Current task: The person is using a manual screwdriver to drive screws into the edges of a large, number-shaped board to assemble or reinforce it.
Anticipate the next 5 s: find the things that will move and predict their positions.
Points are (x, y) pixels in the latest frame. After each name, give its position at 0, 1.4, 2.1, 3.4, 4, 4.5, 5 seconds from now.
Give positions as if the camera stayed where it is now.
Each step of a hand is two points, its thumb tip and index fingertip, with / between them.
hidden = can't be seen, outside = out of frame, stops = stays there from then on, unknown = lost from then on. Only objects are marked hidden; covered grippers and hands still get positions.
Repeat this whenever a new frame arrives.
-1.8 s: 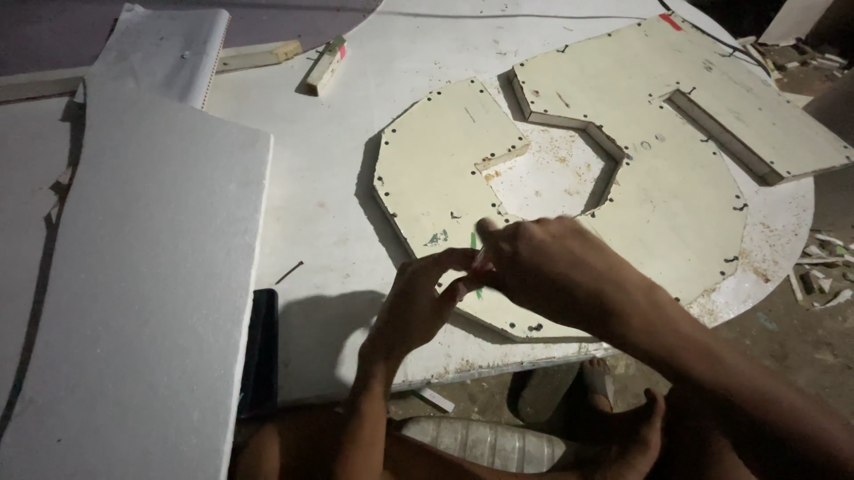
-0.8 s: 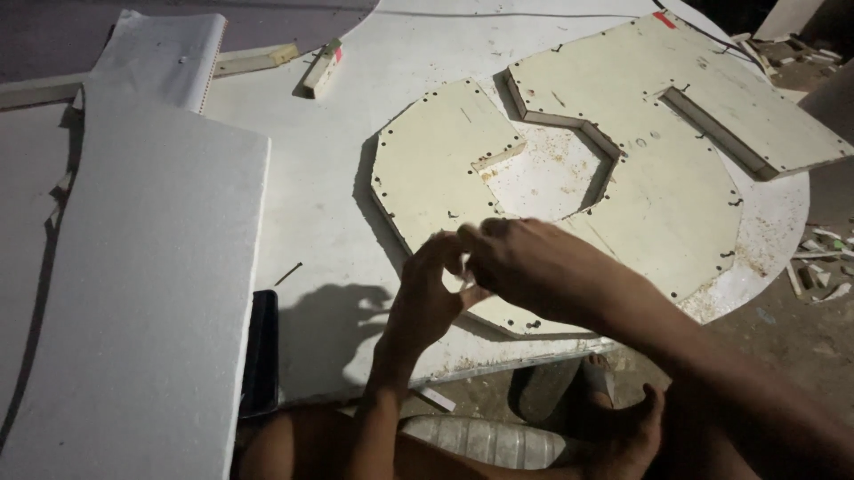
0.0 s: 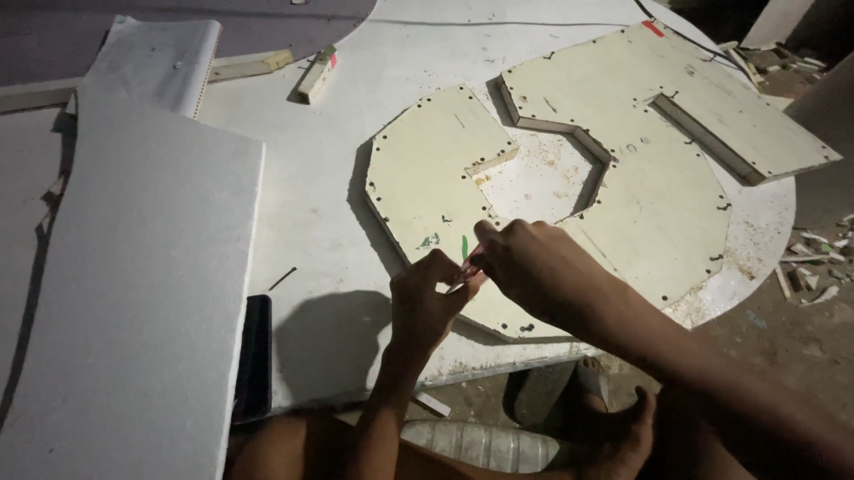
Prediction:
red-handled screwdriver: (471, 268) (455, 251) hidden hidden hidden (457, 269) (456, 274)
left hand: (483, 279)/(461, 276) (479, 276)/(451, 273) (467, 287)/(474, 282) (475, 289)/(462, 276) (461, 288)/(470, 274) (491, 279)/(465, 262) (487, 292)/(458, 272)
right hand: (491, 268)/(491, 255) (458, 277)/(484, 266) (475, 282)/(485, 282) (480, 312)/(463, 272) (470, 290)/(453, 277) (473, 282)/(472, 274) (459, 272)/(475, 267)

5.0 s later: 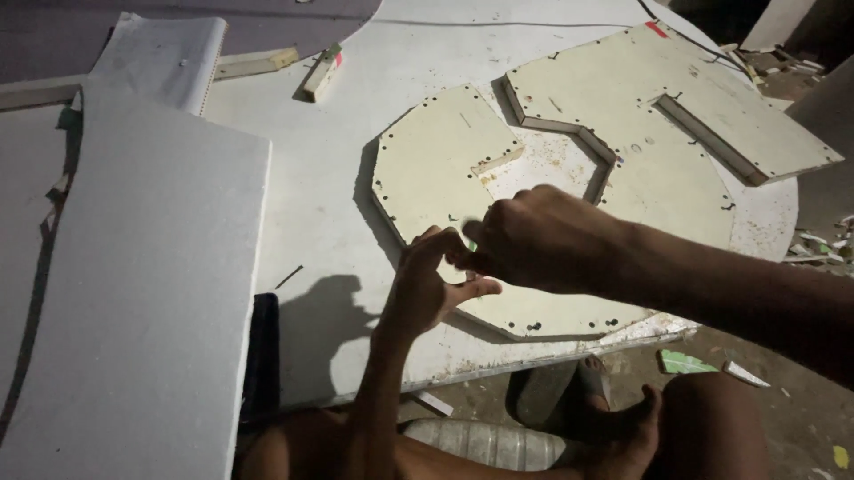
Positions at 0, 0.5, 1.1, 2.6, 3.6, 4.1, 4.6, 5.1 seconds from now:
cream number 5 board: (632, 168) (632, 168) (632, 168) (632, 168) (659, 166) (656, 166) (664, 159) (666, 139)
red-handled screwdriver: (472, 271) (484, 269) (486, 263) (511, 273) (657, 338) (707, 360) (723, 327) (730, 296)
left hand: (501, 289)/(472, 269) (492, 278)/(484, 257) (494, 280)/(482, 263) (478, 279)/(473, 248) (407, 191)/(368, 179) (420, 257)/(379, 251) (439, 275)/(404, 287) (420, 255)/(392, 278)
right hand: (476, 269)/(491, 264) (492, 289)/(466, 258) (488, 277)/(483, 256) (490, 290)/(490, 277) (729, 307)/(710, 315) (753, 293)/(730, 288) (775, 264)/(766, 285) (760, 268)/(762, 252)

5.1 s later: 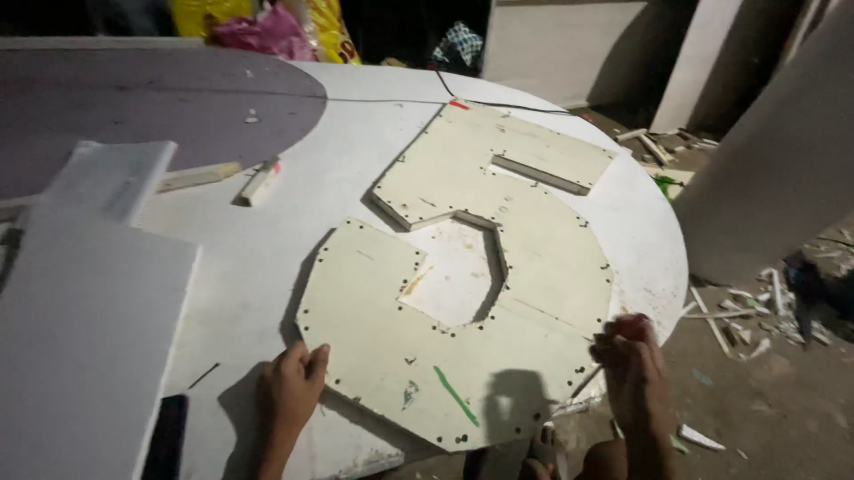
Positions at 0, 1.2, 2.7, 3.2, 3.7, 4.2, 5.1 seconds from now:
red-handled screwdriver: (595, 371) (468, 352) (421, 346) (402, 344) (375, 335) (371, 346) (395, 349)
left hand: (328, 350)/(301, 375) (363, 369)/(329, 345) (378, 431)/(380, 435) (349, 353)/(355, 353) (375, 360)/(383, 354) (374, 370)/(381, 358) (350, 334)/(354, 326)
right hand: (613, 344)/(614, 328) (479, 355)/(484, 338) (430, 349)/(436, 327) (411, 349)/(409, 339) (374, 336)/(368, 322) (383, 308)/(370, 327) (431, 313)/(423, 332)

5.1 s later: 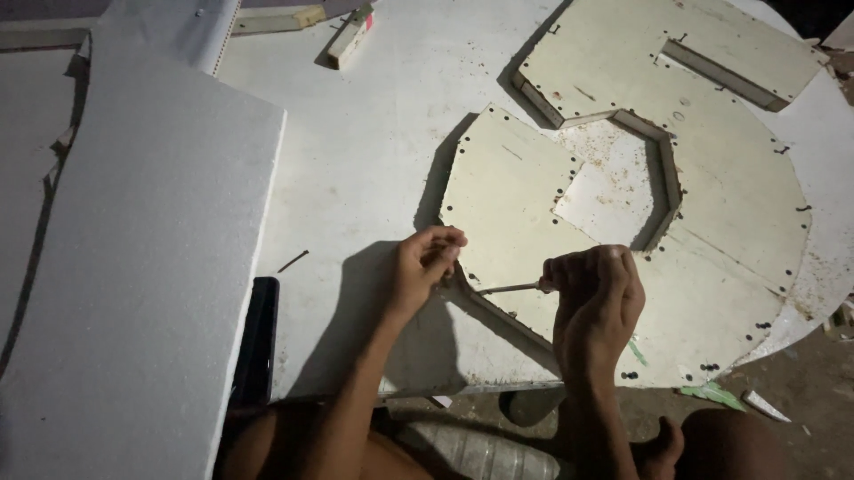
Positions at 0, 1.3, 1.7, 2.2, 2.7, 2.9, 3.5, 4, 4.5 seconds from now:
red-handled screwdriver: (544, 284) (516, 280) (520, 278) (517, 281) (504, 276) (506, 277) (517, 270) (515, 260) (504, 276)
left hand: (461, 248)/(464, 239) (462, 253)/(465, 245) (464, 253)/(467, 246) (465, 255)/(467, 245) (467, 255)/(467, 245) (469, 254)/(469, 251) (498, 286)/(501, 283) (492, 282)/(505, 272) (489, 292)/(485, 294)
right hand: (606, 249)/(591, 272) (547, 237)/(534, 264) (548, 230)/(540, 266) (548, 232)/(550, 279) (512, 219)/(536, 258) (520, 242)/(539, 268) (563, 219)/(532, 254) (551, 176)/(528, 248) (494, 228)/(518, 271)

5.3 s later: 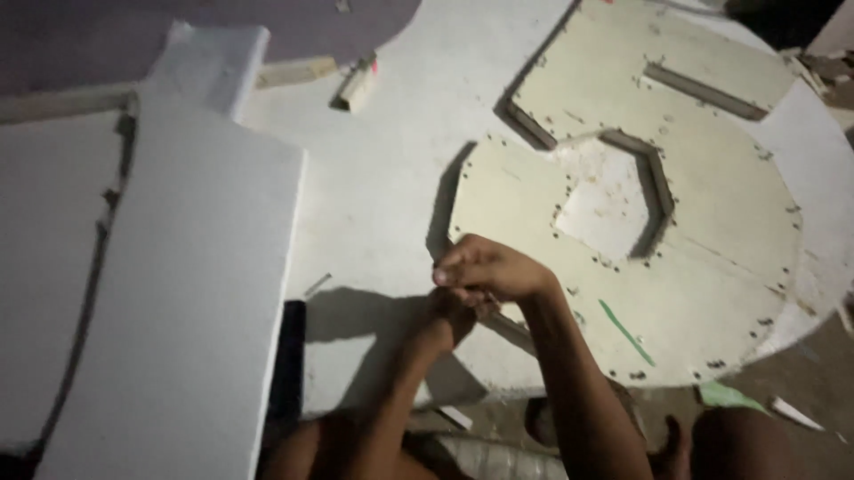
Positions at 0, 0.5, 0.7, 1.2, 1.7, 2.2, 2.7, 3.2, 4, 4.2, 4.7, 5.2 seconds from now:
red-handled screwdriver: (467, 292) (516, 277) (511, 282) (517, 274) (522, 270) (533, 280) (519, 294) (520, 291) (518, 277) (523, 287) (531, 289) (523, 289)
left hand: (494, 304)/(496, 303) (493, 300)/(511, 290) (493, 302)/(512, 292) (504, 298)/(516, 291) (501, 299)/(513, 295) (507, 303)/(499, 323) (503, 307)/(509, 303) (505, 303)/(516, 300) (510, 300)/(520, 297) (514, 302)/(520, 298) (516, 303)/(519, 304) (511, 295)/(521, 299)
right hand: (445, 284)/(455, 296) (549, 218)/(517, 257) (529, 213)/(521, 260) (543, 218)/(516, 257) (522, 225)/(537, 260) (537, 226)/(537, 266) (536, 242)/(523, 276) (521, 238)/(516, 264) (505, 249)/(527, 255) (514, 274)/(538, 283) (533, 285)/(541, 274) (528, 290)/(514, 283)

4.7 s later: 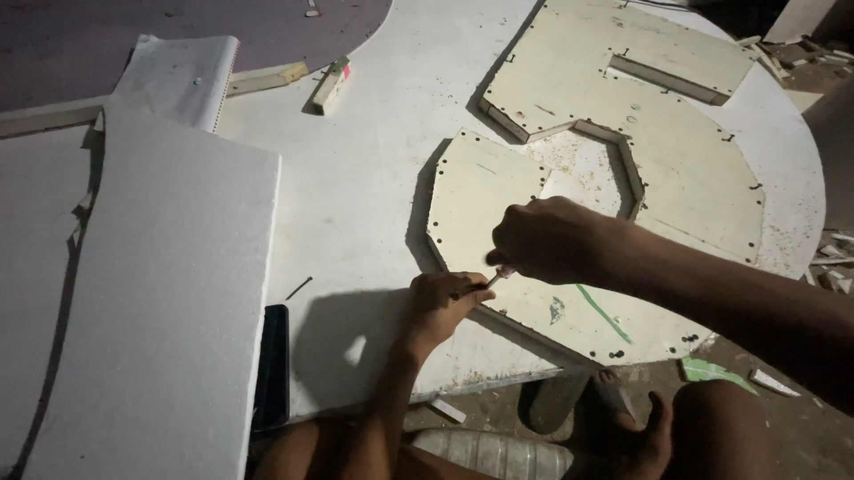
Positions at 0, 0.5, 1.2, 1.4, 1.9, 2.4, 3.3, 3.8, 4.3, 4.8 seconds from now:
red-handled screwdriver: (504, 271) (497, 271) (497, 279) (495, 273) (493, 276) (496, 275) (486, 271) (498, 274) (502, 269) (494, 268)
right hand: (506, 266)/(514, 255) (501, 272)/(488, 266) (512, 267)/(522, 262) (514, 264)/(517, 260) (532, 254)/(536, 262) (527, 257)/(530, 265) (519, 270)/(516, 268) (512, 276)/(536, 264) (506, 262)/(538, 253) (497, 263)/(511, 253)

